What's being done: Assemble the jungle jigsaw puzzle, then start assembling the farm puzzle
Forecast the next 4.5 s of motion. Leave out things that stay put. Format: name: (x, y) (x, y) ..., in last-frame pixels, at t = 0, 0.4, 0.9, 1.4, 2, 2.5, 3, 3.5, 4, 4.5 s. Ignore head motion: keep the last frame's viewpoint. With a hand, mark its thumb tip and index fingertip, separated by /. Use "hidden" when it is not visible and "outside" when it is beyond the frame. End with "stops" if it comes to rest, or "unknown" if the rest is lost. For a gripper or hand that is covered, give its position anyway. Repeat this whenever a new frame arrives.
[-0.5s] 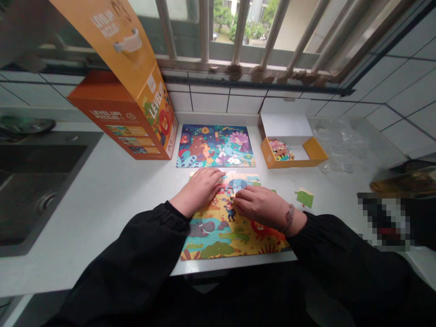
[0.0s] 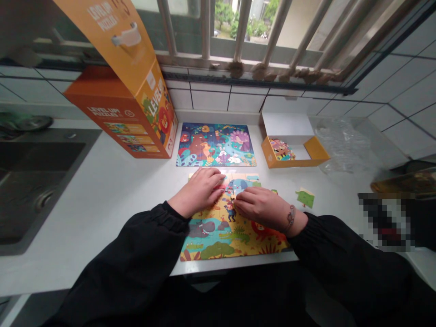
left hand: (223, 190)/(227, 180) (223, 192)/(227, 180) (221, 187)/(227, 181) (221, 185)/(229, 183) (222, 186)/(227, 185) (223, 183)/(228, 175) (226, 175)/(221, 177) (228, 176)/(222, 179) (226, 176)/(223, 178) (205, 174)/(208, 176)
right hand: (238, 207)/(239, 208) (238, 213)/(234, 212) (225, 259)/(219, 231) (226, 225)/(224, 202) (225, 224)/(223, 201) (226, 223)/(223, 201) (230, 221)/(224, 202) (235, 214)/(227, 201) (235, 214)/(228, 200) (222, 217)/(218, 195)

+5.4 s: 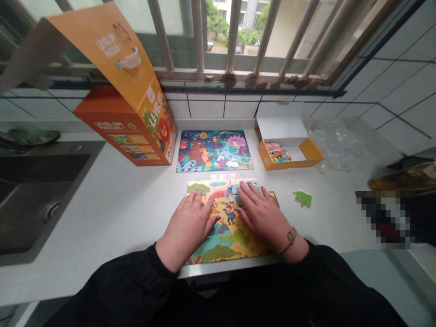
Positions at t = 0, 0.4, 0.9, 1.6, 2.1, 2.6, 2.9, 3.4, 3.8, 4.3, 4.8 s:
left hand: (216, 216)/(213, 198) (240, 212)/(241, 193) (235, 210)/(240, 193) (236, 212)/(240, 195) (236, 211)/(239, 195) (236, 212)/(240, 194) (237, 212)/(240, 194) (236, 210)/(237, 206) (236, 211)/(237, 212) (238, 219)/(242, 196) (244, 221)/(245, 195)
right hand: (239, 210)/(233, 190) (241, 211)/(236, 193) (254, 205)/(249, 205) (254, 209)/(253, 212) (254, 212)/(249, 211) (252, 210)/(253, 213) (252, 210)/(247, 213) (252, 212)/(247, 211) (250, 214)/(245, 213) (278, 202)/(268, 188) (278, 213)/(263, 201)

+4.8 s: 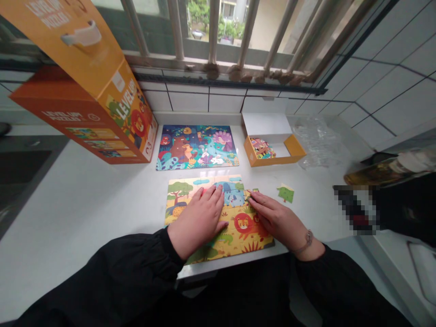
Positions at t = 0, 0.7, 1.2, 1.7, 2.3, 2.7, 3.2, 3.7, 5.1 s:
green tree puzzle piece: (286, 193) (287, 193) (251, 189) (242, 187) stops
left hand: (227, 221)/(229, 194) (245, 233)/(247, 202) (237, 242)/(236, 202) (240, 228)/(238, 194) (239, 227)/(239, 195) (239, 226)/(239, 195) (163, 240)/(161, 209) (156, 246)/(154, 217) outside/(15, 228)
right hand: (261, 211)/(247, 200) (285, 200)/(284, 187) (255, 197)/(249, 189) (245, 196)/(239, 193) (248, 197)/(242, 197) (247, 202)/(239, 200) (253, 218)/(253, 193) (234, 235)/(234, 208) (224, 219)/(229, 193)

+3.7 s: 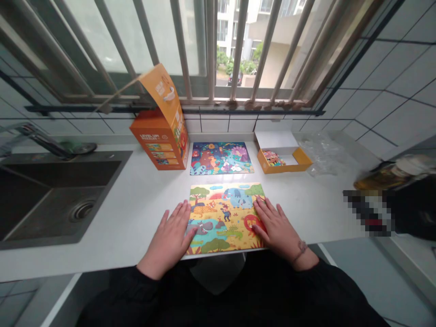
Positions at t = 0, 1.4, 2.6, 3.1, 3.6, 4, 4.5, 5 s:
yellow jungle animal puzzle: (227, 215) (227, 215) (187, 220) (187, 221) (196, 214) (224, 206) (225, 203) (224, 202)
green tree puzzle piece: (255, 190) (255, 190) hidden hidden (229, 188) (251, 183) (249, 179) (249, 178)
left hand: (194, 227)/(191, 206) (107, 224)/(113, 204) (168, 255)/(172, 234) (142, 272)/(154, 276) (166, 263)/(169, 243) (198, 242)/(201, 222) (198, 196)/(197, 192) (193, 180)/(191, 176)
right hand: (254, 225)/(252, 203) (246, 206)/(248, 189) (204, 193)/(204, 180) (197, 223)/(195, 199) (206, 218)/(204, 196) (233, 209)/(229, 189) (233, 205)/(228, 186) (233, 203)/(228, 184)

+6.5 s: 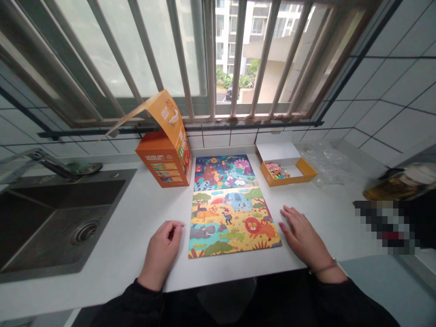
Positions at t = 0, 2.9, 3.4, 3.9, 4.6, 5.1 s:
right hand: (283, 221)/(280, 209) (254, 175)/(258, 174) (257, 180)/(259, 174) (257, 182)/(259, 174) (251, 175)/(257, 171) (247, 173)/(253, 173)

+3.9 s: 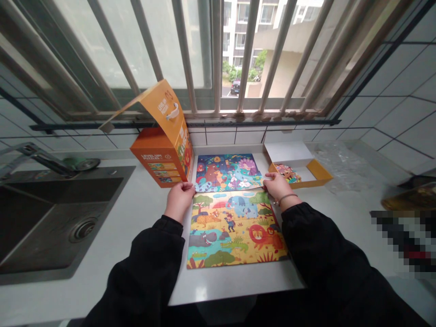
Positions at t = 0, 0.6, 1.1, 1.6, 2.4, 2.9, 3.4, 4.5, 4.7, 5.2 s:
yellow jungle animal puzzle: (234, 225) (234, 225) (234, 224) (234, 224) (234, 225) (230, 239) (231, 265) (230, 280) (230, 265) (228, 246)
green tree puzzle piece: (260, 197) (260, 197) (260, 199) (259, 198) (260, 201) (261, 204) (264, 220) (261, 229) (259, 220) (258, 211)
left hand: (196, 184)/(192, 184) (243, 233)/(237, 209) (243, 233)/(237, 209) (243, 232)/(237, 210) (240, 232)/(236, 210) (236, 247)/(235, 223) (173, 316)/outside (195, 316)/(206, 307) (199, 298)/(209, 285) (192, 268)/(183, 249)
right hand: (263, 184)/(265, 176) (257, 178)/(264, 174) (253, 176)/(260, 175) unknown

